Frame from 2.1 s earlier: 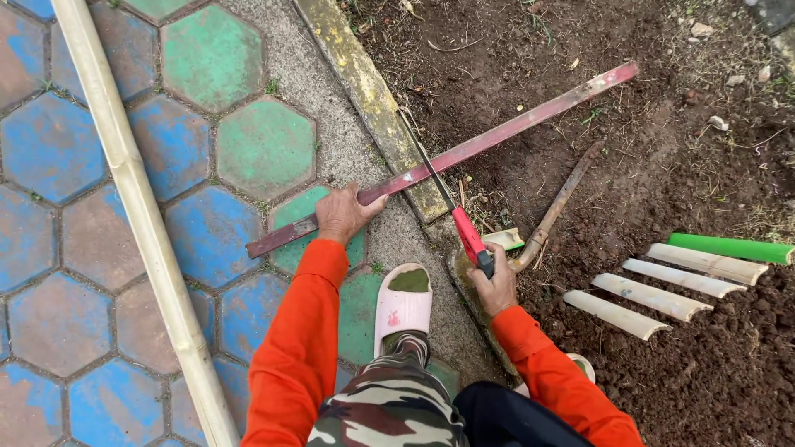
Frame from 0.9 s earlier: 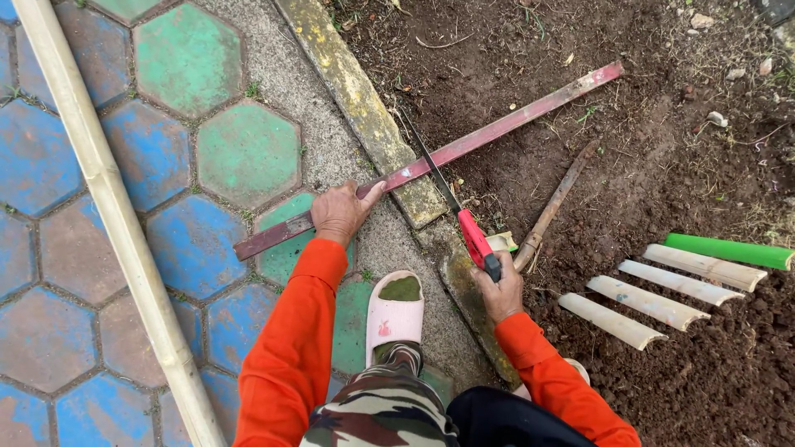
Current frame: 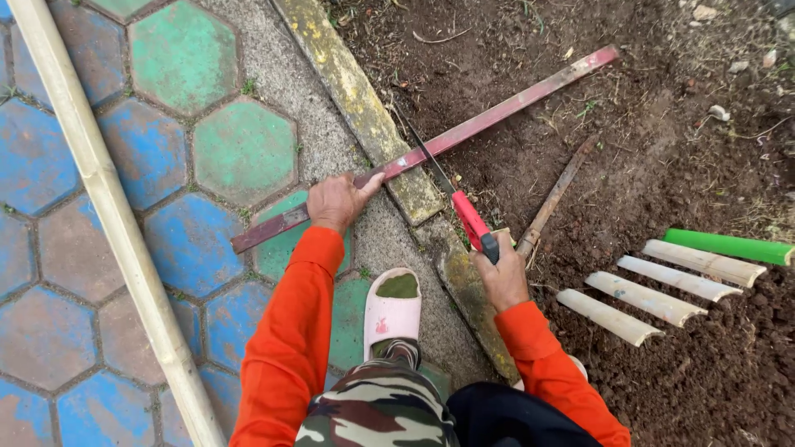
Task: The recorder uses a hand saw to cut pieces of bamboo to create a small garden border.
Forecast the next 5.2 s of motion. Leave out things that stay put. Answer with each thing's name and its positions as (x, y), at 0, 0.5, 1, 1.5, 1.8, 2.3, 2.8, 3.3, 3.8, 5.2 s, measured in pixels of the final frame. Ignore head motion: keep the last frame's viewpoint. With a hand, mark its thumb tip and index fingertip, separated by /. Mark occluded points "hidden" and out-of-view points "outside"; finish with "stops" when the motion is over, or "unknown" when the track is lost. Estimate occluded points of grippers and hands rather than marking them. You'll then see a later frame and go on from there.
hand saw with red handle: (455, 194) (457, 201) (473, 200) (448, 187) (444, 188) (445, 185) (453, 200) (456, 221) (445, 189) (448, 199)
long pink-painted bamboo strip: (426, 150) (426, 166) (430, 155) (417, 160) (418, 153) (424, 154) (436, 134) (435, 130) (428, 139) (427, 136)
left hand: (382, 180)/(349, 189) (385, 184)/(354, 190) (391, 195)/(357, 204) (384, 186)/(353, 205) (385, 179)/(361, 186) (397, 182)/(366, 192) (391, 169)/(363, 181) (404, 152)/(369, 176) (402, 156)/(368, 180) (396, 154)/(364, 178)
right hand: (475, 256)/(485, 249) (478, 263)/(492, 253) (484, 264)/(498, 256) (466, 248)/(479, 241) (457, 245)/(471, 237) (458, 243)/(465, 245) (467, 254)/(475, 252) (464, 271)/(471, 268) (456, 247)/(466, 250) (464, 258)/(475, 257)

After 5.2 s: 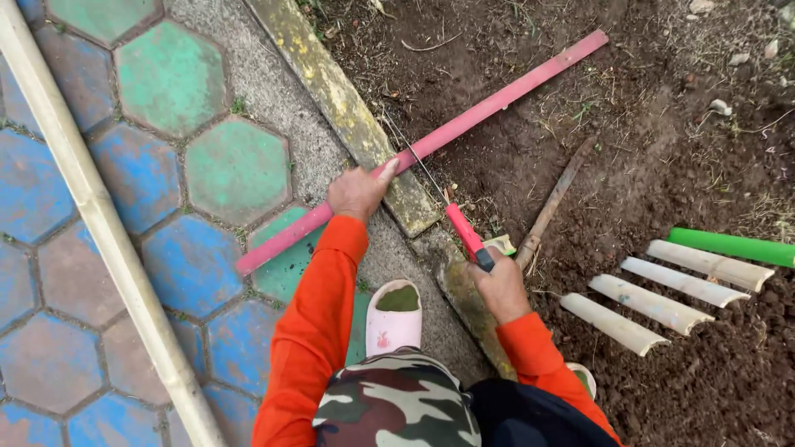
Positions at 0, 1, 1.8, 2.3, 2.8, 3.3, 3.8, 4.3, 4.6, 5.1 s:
hand saw with red handle: (448, 205) (543, 220) (519, 213) (496, 216) (456, 234) (442, 228) (453, 242) (443, 249) (448, 257) (454, 267)
long pink-painted bamboo strip: (424, 148) (398, 226) (455, 244) (425, 232) (427, 219) (437, 258) (437, 258) (417, 206) stops
left hand: (394, 162)/(364, 186) (476, 226)/(476, 219) (394, 279)/(387, 266) (375, 250)/(363, 225) (377, 224)/(366, 214) (310, 269)/(306, 233) (295, 197)/(292, 172) (385, 183)/(371, 164) (389, 185)/(352, 165) (385, 186)/(356, 160)
right hand: (467, 264)/(478, 262) (526, 302)/(527, 294) (515, 283)/(514, 276) (492, 285)/(495, 277) (463, 290)/(473, 289) (459, 280)/(471, 275) (470, 293)/(480, 287) (450, 310)/(466, 307) (452, 314)/(467, 317) (461, 326)/(470, 323)

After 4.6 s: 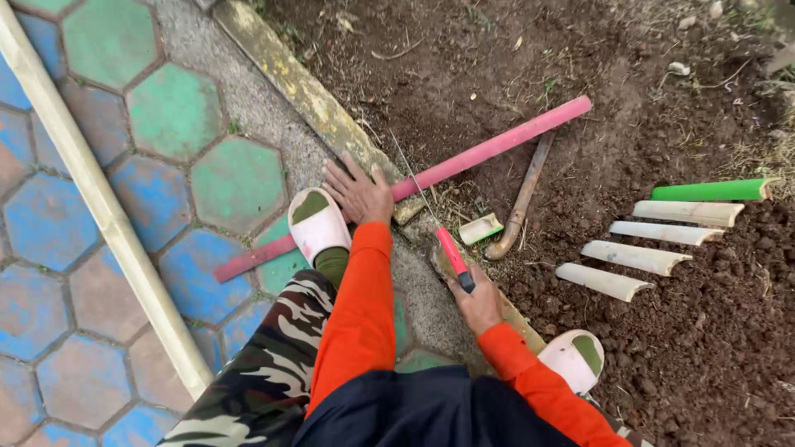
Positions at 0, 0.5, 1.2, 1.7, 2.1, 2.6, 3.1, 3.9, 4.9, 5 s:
hand saw with red handle: (440, 227) (447, 236) (452, 241) (430, 203) (422, 191) (422, 189) (432, 211) (416, 182) (430, 208) (415, 189)
right hand: (450, 280)/(466, 282) (460, 290)/(469, 287) (467, 295)/(479, 295) (441, 252)/(449, 250) (439, 248)/(448, 249) (434, 243)/(440, 239) (440, 259)/(447, 256) (433, 244)/(442, 242) (436, 256)/(444, 253) (432, 252)/(441, 252)

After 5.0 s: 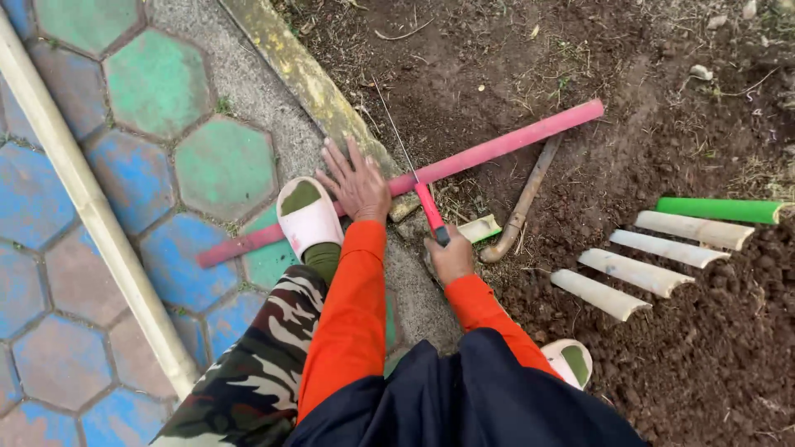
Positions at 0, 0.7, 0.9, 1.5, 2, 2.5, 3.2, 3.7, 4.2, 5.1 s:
hand saw with red handle: (419, 184) (420, 168) (438, 219) (419, 169) (441, 225) (438, 213) (445, 231) (437, 215) (420, 178) (422, 182)
right hand: (432, 252)/(441, 252) (430, 235)/(439, 235) (443, 265)/(449, 257) (432, 235)/(442, 237) (445, 273)/(451, 263) (448, 265)/(454, 261) (447, 271)/(456, 267) (443, 263)/(450, 261) (435, 248)/(442, 247) (435, 247)/(445, 244)

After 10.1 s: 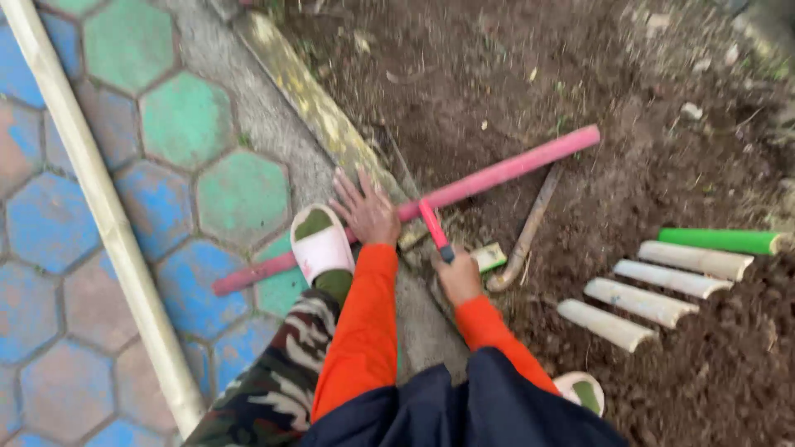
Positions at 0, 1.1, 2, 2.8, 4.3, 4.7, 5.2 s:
hand saw with red handle: (422, 201) (446, 242) (436, 227) (429, 201) (455, 241) stops
right hand: (437, 259)/(450, 264) (454, 292)/(462, 289) (445, 275)/(451, 271) (448, 260)/(454, 255) (477, 290)/(483, 281) (477, 295)/(483, 288) (476, 295)/(486, 289)

